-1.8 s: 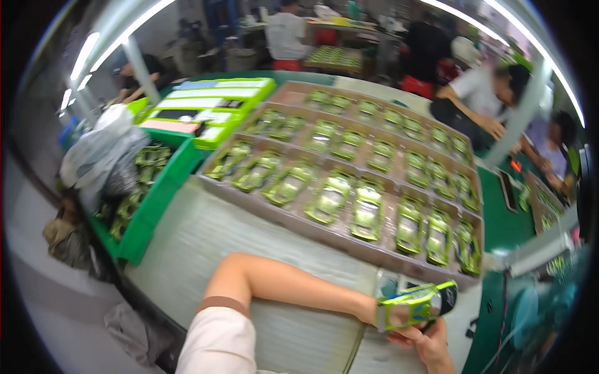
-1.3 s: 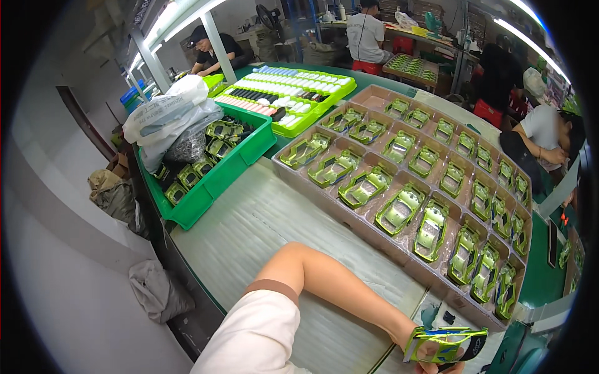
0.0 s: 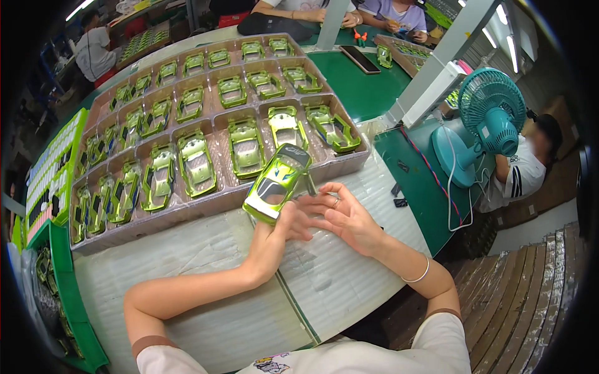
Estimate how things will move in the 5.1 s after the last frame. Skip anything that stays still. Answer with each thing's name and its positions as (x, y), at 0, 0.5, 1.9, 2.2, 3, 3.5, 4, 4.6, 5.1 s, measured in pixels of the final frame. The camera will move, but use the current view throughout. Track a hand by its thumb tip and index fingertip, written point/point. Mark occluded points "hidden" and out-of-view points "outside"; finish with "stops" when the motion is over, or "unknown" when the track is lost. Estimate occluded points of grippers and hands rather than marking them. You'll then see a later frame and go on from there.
green toy car shell: (278, 182) (277, 180) (351, 208) (400, 252) (392, 262) (378, 267) (299, 307) (274, 301) (286, 295)
small black plastic clip: (298, 200) (298, 200) (298, 200) (298, 200) (306, 213) (330, 218) (352, 222) (351, 222) (359, 220)
left hand: (290, 204)/(299, 208) (270, 211)/(285, 192) (292, 232)/(287, 186) (292, 236)/(294, 198) (294, 235)/(303, 208) (331, 240)/(348, 227) (334, 243)/(338, 233) (329, 242)/(333, 233) (345, 235)/(347, 225)
right hand: (325, 211)/(318, 189) (326, 211)/(313, 186) (367, 222)/(334, 182) (407, 277)/(385, 223) (385, 292)/(380, 236) (370, 300)/(362, 246) (336, 333)/(269, 319) (311, 331)/(252, 311) (314, 322)/(257, 300)

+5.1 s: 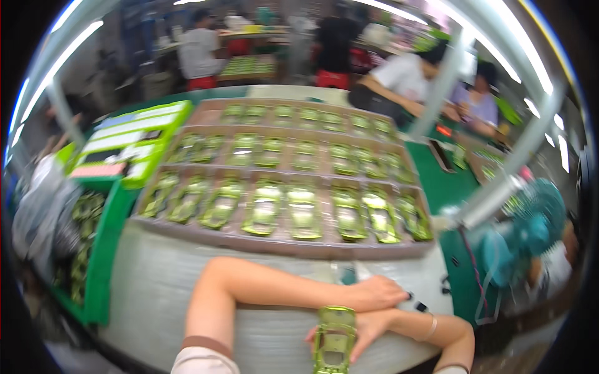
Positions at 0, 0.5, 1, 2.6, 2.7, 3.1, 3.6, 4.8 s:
green toy car shell: (335, 341) (336, 336) (337, 339) hidden hidden (327, 342) (362, 335) (356, 302)
left hand: (392, 306)/(397, 299) (394, 301)/(391, 295) (394, 301)/(391, 295) (383, 306)/(387, 299) (383, 306)/(387, 299) (383, 306)/(387, 299) (382, 199)/(379, 190) (379, 162)/(400, 171)

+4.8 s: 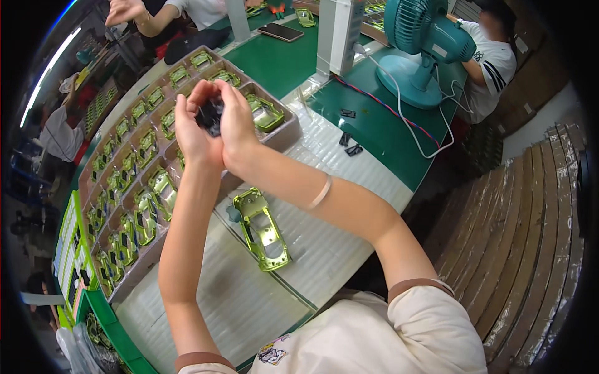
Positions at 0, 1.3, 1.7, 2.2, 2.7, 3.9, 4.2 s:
green toy car shell: (261, 230) (261, 230) (261, 230) (267, 212) (259, 210) (277, 268) (270, 281)
bunch of black plastic parts: (211, 114) (222, 266) stops
small black plastic insert: hidden hidden hidden (210, 265) (221, 253) (253, 289) (270, 298)
left hand: (181, 98)/(207, 85) (177, 236)/(179, 226) (212, 272)/(207, 267) (219, 266)/(212, 261) (224, 260)/(221, 258) (240, 295)/(237, 297) (257, 308)/(260, 307)
right hand: (228, 90)/(213, 87) (280, 254)/(277, 200) (266, 250)/(246, 191) (263, 248)/(266, 166) (282, 201)/(261, 192) (276, 295)/(282, 256) (273, 296)/(273, 272)

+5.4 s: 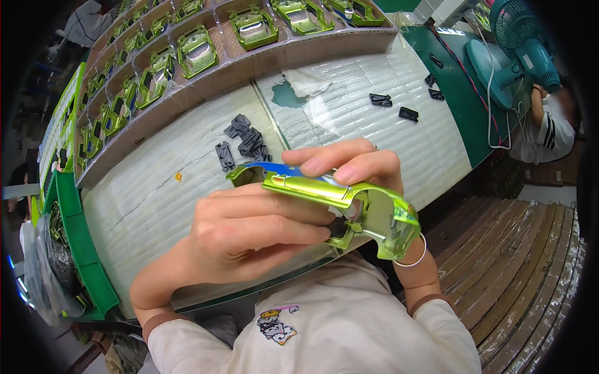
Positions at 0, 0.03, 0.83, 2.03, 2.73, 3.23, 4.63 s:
green toy car shell: (328, 201) (328, 198) (339, 168) (355, 216) (361, 225) (356, 218) (255, 88)
small black plastic insert: (338, 227) (339, 225) (343, 160) hidden hidden hidden hidden
left hand: (301, 239)/(320, 229) (303, 239)/(322, 229) (300, 205)/(275, 131) (316, 250)/(326, 182) (321, 257)/(339, 194) (323, 249)/(331, 190) (186, 87)/(239, 89)
right hand: (321, 229)/(335, 173) (321, 226)/(336, 170) (368, 163)/(331, 93) (327, 202)/(362, 172) (324, 215)/(355, 195) (339, 203)/(358, 179) (348, 206)/(354, 114)

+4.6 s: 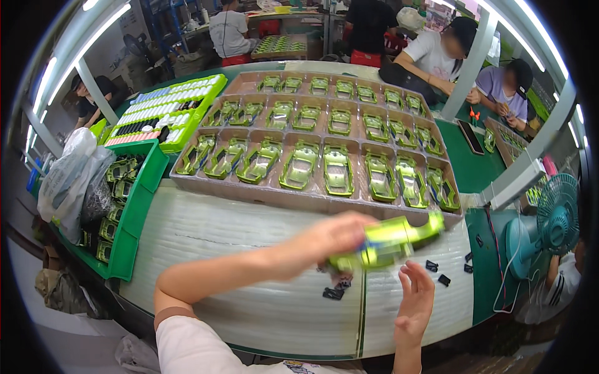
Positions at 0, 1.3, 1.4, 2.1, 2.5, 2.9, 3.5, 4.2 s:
green toy car shell: (386, 241) hidden hidden hidden (245, 83) stops
bunch of black plastic parts: (337, 285) (337, 285) (337, 285) (337, 285) (337, 285) (337, 285) (343, 279) (338, 273)
left hand: (361, 223)/(373, 233) (252, 90)/(240, 81) (252, 87)/(242, 77) (280, 90)/(284, 77) (321, 140)/(328, 140) (297, 147)/(301, 145) (348, 292)/(361, 254) (316, 172)/(300, 170)
right hand: (394, 325)/(418, 273) (381, 296)/(381, 289) (380, 296)/(380, 289) (373, 299)/(375, 291) (368, 310)/(372, 304) (370, 312)/(374, 306) (377, 304)/(378, 298) (380, 298)/(379, 292)

